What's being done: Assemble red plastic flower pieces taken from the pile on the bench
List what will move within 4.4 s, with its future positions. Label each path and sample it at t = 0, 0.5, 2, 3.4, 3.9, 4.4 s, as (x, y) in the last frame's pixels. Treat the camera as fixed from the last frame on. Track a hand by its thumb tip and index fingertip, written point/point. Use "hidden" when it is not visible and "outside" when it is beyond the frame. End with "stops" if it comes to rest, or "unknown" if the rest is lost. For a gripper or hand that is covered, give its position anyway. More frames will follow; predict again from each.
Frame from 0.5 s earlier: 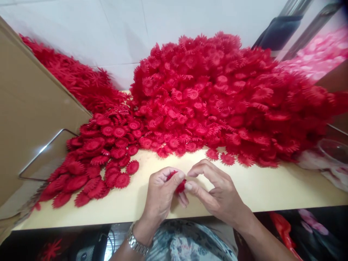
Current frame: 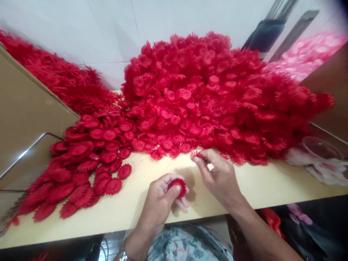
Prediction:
stack of red plastic flower pieces: (177, 188) (173, 176) (167, 182) (164, 172) (168, 177) (161, 171)
left hand: (187, 185)/(185, 182) (174, 171)/(178, 168) (172, 180)/(176, 175) (161, 167)/(165, 159) (168, 168)/(175, 168) (155, 166)/(163, 161)
right hand: (196, 160)/(194, 164) (173, 177)/(175, 166) (180, 167)/(171, 171) (182, 144)/(177, 138) (173, 172)/(165, 177) (167, 156)/(165, 144)

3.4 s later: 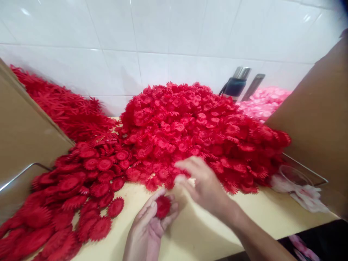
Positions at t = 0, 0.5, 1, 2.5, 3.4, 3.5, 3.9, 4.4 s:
stack of red plastic flower pieces: (163, 207) (166, 213) (160, 206) (158, 212) (160, 214) (157, 214) (156, 208) (154, 207)
left hand: (159, 201)/(163, 191) (167, 203)/(174, 201) (154, 199)/(161, 194) (161, 208)/(163, 201) (161, 209)/(165, 202) (161, 207)/(165, 206) (155, 208)/(158, 198) (157, 204)/(157, 198)
right hand: (180, 175)/(175, 168) (171, 206)/(163, 213) (166, 187)/(163, 174) (162, 202)/(159, 215) (164, 203)/(163, 216) (171, 188)/(167, 197) (160, 199)/(159, 191) (161, 202)/(156, 211)

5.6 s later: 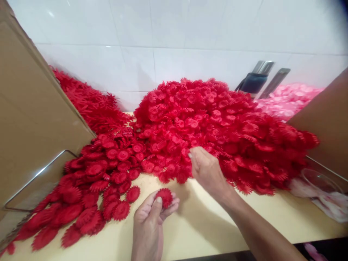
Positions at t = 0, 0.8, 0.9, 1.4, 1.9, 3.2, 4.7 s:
stack of red plastic flower pieces: (164, 198) (175, 199) (173, 196) (175, 195) (174, 198) (174, 199) (177, 196)
left hand: (165, 194)/(167, 193) (178, 195)/(177, 190) (174, 195)/(172, 191) (172, 197)/(175, 188) (175, 196)/(174, 192) (172, 194)/(176, 196) (179, 196)/(178, 195)
right hand: (192, 155)/(187, 161) (178, 192)/(175, 202) (182, 185)/(176, 194) (175, 193)/(173, 187) (188, 181)/(179, 183) (212, 149)/(205, 139) (182, 193)/(178, 202)

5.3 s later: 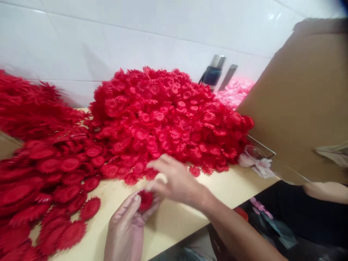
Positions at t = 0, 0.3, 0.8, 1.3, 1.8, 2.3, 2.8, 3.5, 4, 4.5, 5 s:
stack of red plastic flower pieces: (145, 200) (147, 201) (152, 210) (152, 197) (152, 197) (148, 207) (140, 202) (137, 204) (137, 210) (133, 213) (139, 219)
left hand: (144, 196)/(144, 194) (148, 195)/(146, 193) (148, 206)/(146, 201) unknown
right hand: (152, 175)/(153, 167) (153, 193)/(148, 194) (149, 210)/(154, 206) (154, 194)/(155, 199) (148, 207)/(145, 200) (151, 202)/(152, 206) (171, 129)/(169, 132) (155, 184)/(149, 188) (141, 207)/(145, 204) (150, 201)/(147, 203) (142, 215)/(147, 214)

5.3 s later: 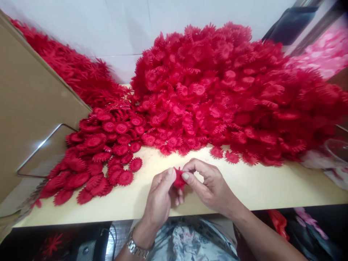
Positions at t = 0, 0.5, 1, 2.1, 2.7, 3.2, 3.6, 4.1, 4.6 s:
stack of red plastic flower pieces: (178, 179) (181, 175) (182, 173) (180, 182) (186, 173) (205, 161) (186, 176) (180, 176) (183, 179)
left hand: (176, 168)/(182, 184) (180, 172)/(183, 175) (183, 172)/(183, 170) (178, 170)/(181, 183) (181, 175)/(179, 187) (170, 163)/(171, 155) (190, 175)/(192, 172) (184, 171)/(180, 183) (182, 177)/(186, 184)
right hand: (185, 173)/(184, 179) (183, 178)/(184, 169) (187, 172)/(187, 176) (183, 176)/(181, 179) (195, 166)/(192, 172) (208, 158)/(202, 157) (193, 173)/(189, 169) (190, 176)/(189, 175) (189, 176)/(187, 183)

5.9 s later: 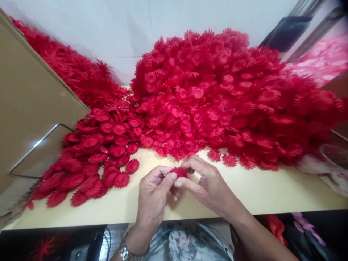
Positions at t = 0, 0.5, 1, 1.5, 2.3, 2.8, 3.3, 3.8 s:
stack of red plastic flower pieces: (179, 175) (184, 177) (181, 178) (176, 179) (168, 173) (136, 164) (170, 175) (171, 179)
left hand: (177, 172)/(176, 175) (181, 177)/(181, 177) (178, 176)/(178, 177) (173, 174)/(173, 181) (165, 170)/(164, 175) (145, 164)/(140, 169) (163, 170)/(168, 169) (170, 176)/(170, 184)
right hand: (181, 175)/(184, 174) (186, 173)/(187, 187) (181, 175)/(181, 181) (180, 177)/(174, 176) (186, 169)/(179, 164) (202, 168)/(197, 168) (177, 173)/(175, 183) (178, 176)/(174, 179)

